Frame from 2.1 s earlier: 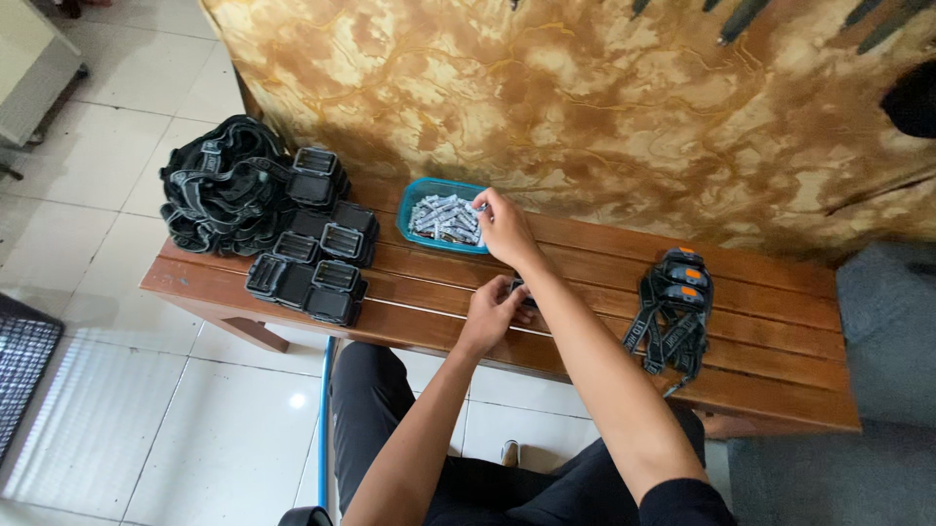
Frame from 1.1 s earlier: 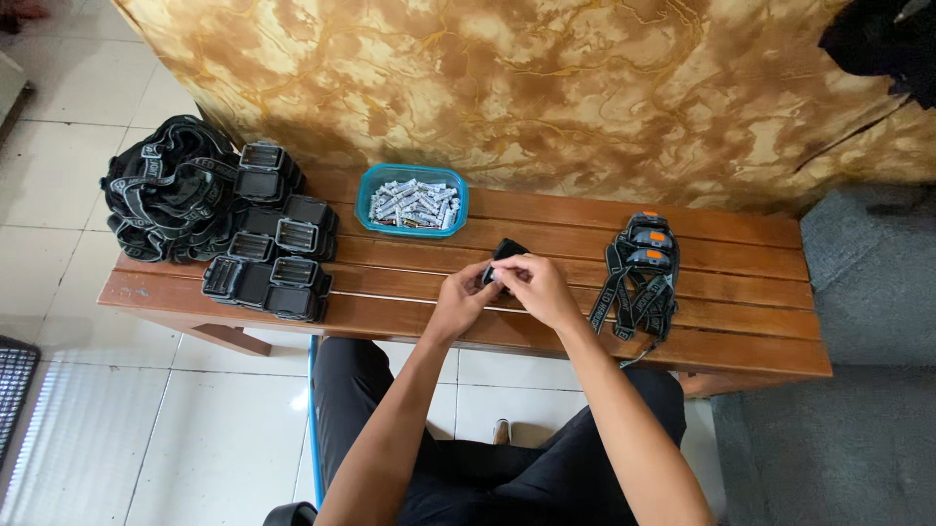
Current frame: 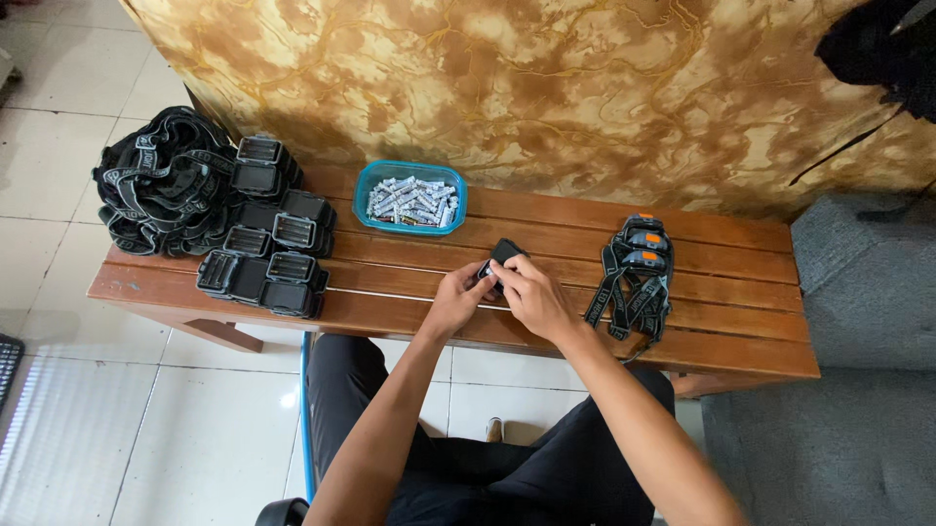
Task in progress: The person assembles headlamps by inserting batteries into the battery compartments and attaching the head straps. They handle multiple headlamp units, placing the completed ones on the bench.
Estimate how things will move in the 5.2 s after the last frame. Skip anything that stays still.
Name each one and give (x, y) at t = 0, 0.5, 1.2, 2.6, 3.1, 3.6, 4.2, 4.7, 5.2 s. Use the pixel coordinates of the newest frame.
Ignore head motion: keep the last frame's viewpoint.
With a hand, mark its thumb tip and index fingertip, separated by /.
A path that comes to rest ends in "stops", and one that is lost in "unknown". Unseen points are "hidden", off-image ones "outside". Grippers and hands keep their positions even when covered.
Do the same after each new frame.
black headlamp with orange button: (499, 264) (489, 277) (481, 272) (480, 265) (486, 266) (490, 271) (487, 270) (491, 269) (499, 268)
white AAA battery: hidden hidden (430, 203) (535, 279) (494, 280) (500, 282) (494, 282) hidden hidden
left hand: (496, 276)/(495, 260) (492, 270)/(489, 271) (485, 268)/(482, 264) (491, 267)/(487, 258) (488, 267)/(491, 259) (495, 268)/(498, 265) (469, 248)/(496, 260) (495, 276)/(496, 256) (481, 259)/(490, 256)
right hand: (507, 280)/(493, 269) (444, 210)/(437, 212) (428, 203)/(432, 201) (531, 284)/(531, 269) (495, 292)/(491, 279) (488, 296)/(503, 261) (507, 279)/(508, 268) (516, 268)/(507, 265) (511, 276)/(510, 254)

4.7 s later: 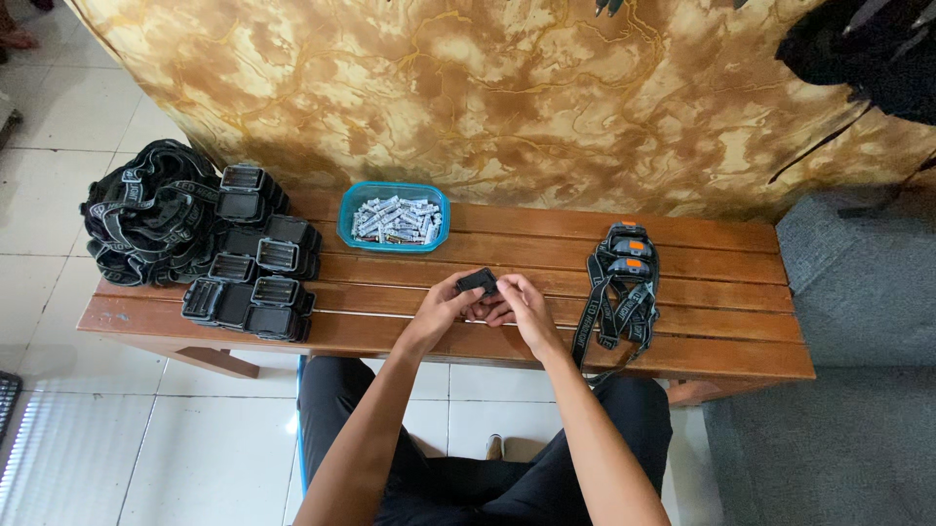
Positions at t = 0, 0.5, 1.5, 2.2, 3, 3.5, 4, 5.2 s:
black headlamp with orange button: (477, 283) (485, 282) (493, 297) (498, 289) (500, 289) (500, 293) (498, 287) (467, 275)
black LED headlight strap: hidden hidden hidden (138, 187) (75, 113) (391, 239) (471, 314) (467, 322)
left hand: (481, 290)/(482, 271) (467, 275)/(476, 271) (493, 290)/(484, 276) (147, 210)/(135, 200) outside (350, 194)/(382, 217) (470, 274)/(485, 276) (470, 270)/(464, 260)
right hand: (501, 281)/(493, 279) (496, 290)/(495, 268) (491, 292)/(495, 274) (500, 288)/(499, 268) (500, 286)/(501, 267) (503, 288)/(506, 272) (504, 284)/(507, 273) (474, 318)/(474, 316)

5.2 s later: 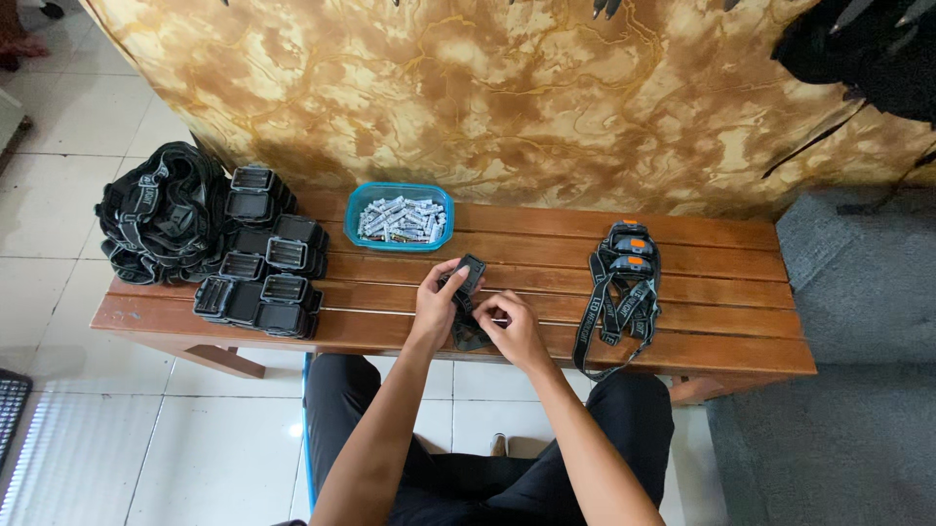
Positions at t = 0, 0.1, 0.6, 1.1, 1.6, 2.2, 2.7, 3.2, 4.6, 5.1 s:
black LED headlight strap: (468, 320) (468, 323) (473, 325) (488, 319) (511, 309) (499, 297) (492, 314) (476, 376) (496, 315) (509, 324)
left hand: (471, 269)/(466, 259) (474, 269)/(466, 258) (478, 271)/(470, 261) (486, 269)/(481, 259) (508, 311)/(505, 275) (430, 279)/(427, 262) (429, 284)/(479, 293) (494, 352)/(501, 405) (460, 295)/(465, 293) (494, 292)/(484, 263)
right hand: (475, 316)/(475, 314) (461, 318)/(472, 302) (468, 313)/(482, 294) (505, 299)/(499, 288) (519, 287)/(513, 274) (555, 298)/(559, 297) (527, 363)/(534, 356) (509, 357)/(479, 314) (542, 293)/(535, 291) (515, 303)/(510, 301)

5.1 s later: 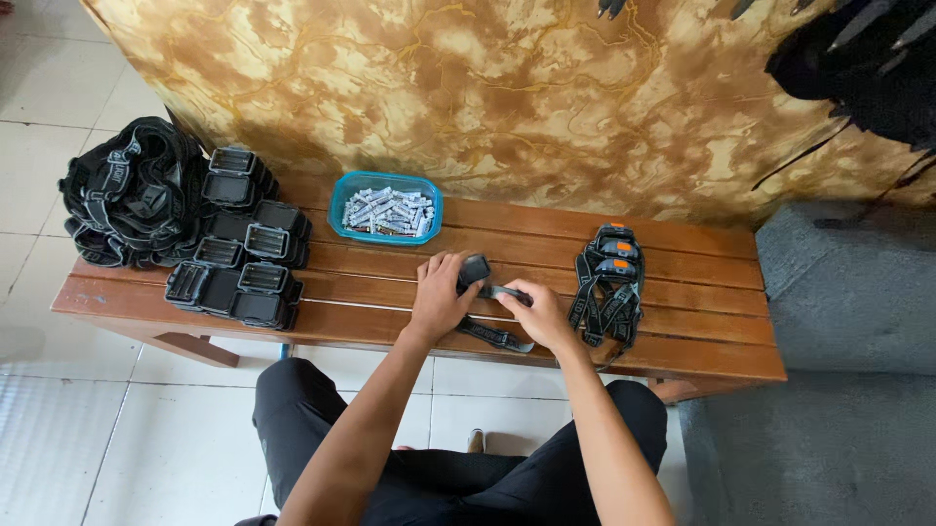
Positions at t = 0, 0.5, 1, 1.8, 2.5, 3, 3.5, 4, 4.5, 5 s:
black headlamp with orange button: (474, 272) (459, 276) (465, 276) (466, 276) (474, 280) (469, 277) (468, 283) (469, 284) (471, 287) (478, 292)
left hand: (480, 286)/(472, 256) (472, 290)/(470, 255) (471, 281)/(478, 260) (482, 284)/(478, 260) (472, 270)/(486, 265) (478, 290)/(481, 259) (482, 291)/(484, 264) (483, 294)/(476, 266) (479, 289)/(477, 271) (479, 277)/(478, 289)
right hand: (501, 298)/(497, 296) (485, 283)/(481, 282) (496, 282)/(489, 282) (492, 281)/(486, 282) (493, 286)/(490, 277) (495, 290)/(493, 289) (494, 289)/(493, 293) (493, 292)/(494, 297) (496, 288)/(494, 288) (502, 280)/(501, 281)

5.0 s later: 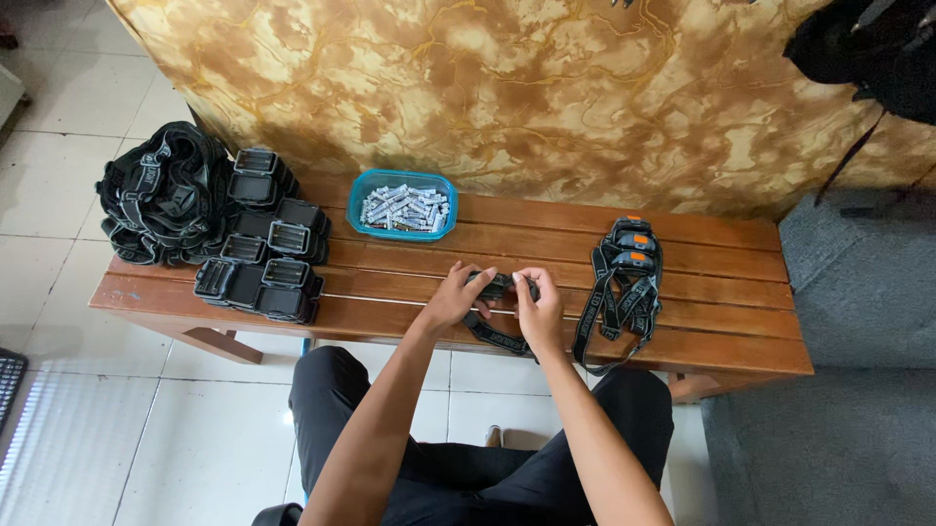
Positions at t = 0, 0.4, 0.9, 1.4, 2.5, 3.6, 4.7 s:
black headlamp with orange button: (493, 286) (497, 285) (509, 285) (514, 279) (512, 288) (531, 273) (529, 276)
black LED headlight strap: (502, 321) (509, 325) (515, 326) (504, 324) (501, 332) (499, 301) (466, 298)
left hand: (494, 272)/(494, 284) (501, 283)/(493, 269) (496, 282)/(489, 272) (502, 284)/(499, 275) (487, 285)/(480, 288) (461, 270)/(461, 263) (430, 303)/(416, 288)
right hand: (518, 276)/(516, 277) (506, 283)/(514, 263) (518, 279)/(517, 264) (511, 275)/(506, 260) (496, 295)/(497, 272) (523, 272)/(522, 256) (519, 289)/(526, 251)

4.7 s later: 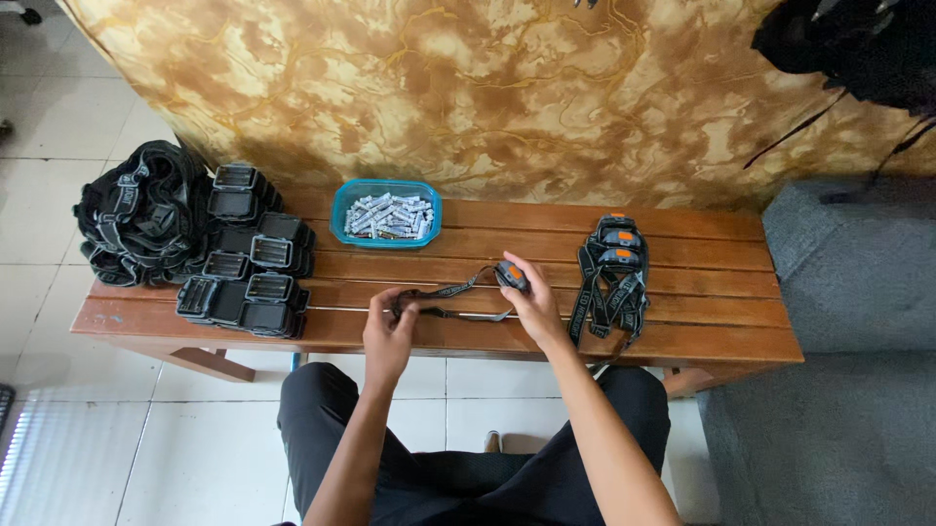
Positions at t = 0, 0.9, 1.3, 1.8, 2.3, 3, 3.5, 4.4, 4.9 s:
black headlamp with orange button: (512, 276) (622, 273) stops
black LED headlight strap: (446, 301) (610, 329) (615, 330) (608, 321) stops
black headlamp with open battery lid: (211, 300) (211, 300) (211, 300) (211, 300) (211, 300) (206, 296) (384, 273) (485, 279) (466, 272)
left hand: (414, 309)/(399, 294) (624, 383)/(608, 368) (619, 389)/(611, 376) (593, 331)/(594, 299) (347, 279)/(354, 273) (173, 284)/(170, 291) (372, 281)/(370, 259) (476, 290)/(475, 268) (466, 280)/(464, 274)
right hand: (502, 289)/(507, 251) (628, 286)/(626, 260) (625, 286)/(634, 263) (609, 301)/(614, 280) (545, 312)/(545, 307) (541, 308)/(538, 303) (543, 310)/(543, 308) (500, 277)/(500, 276) (416, 213)/(415, 209)

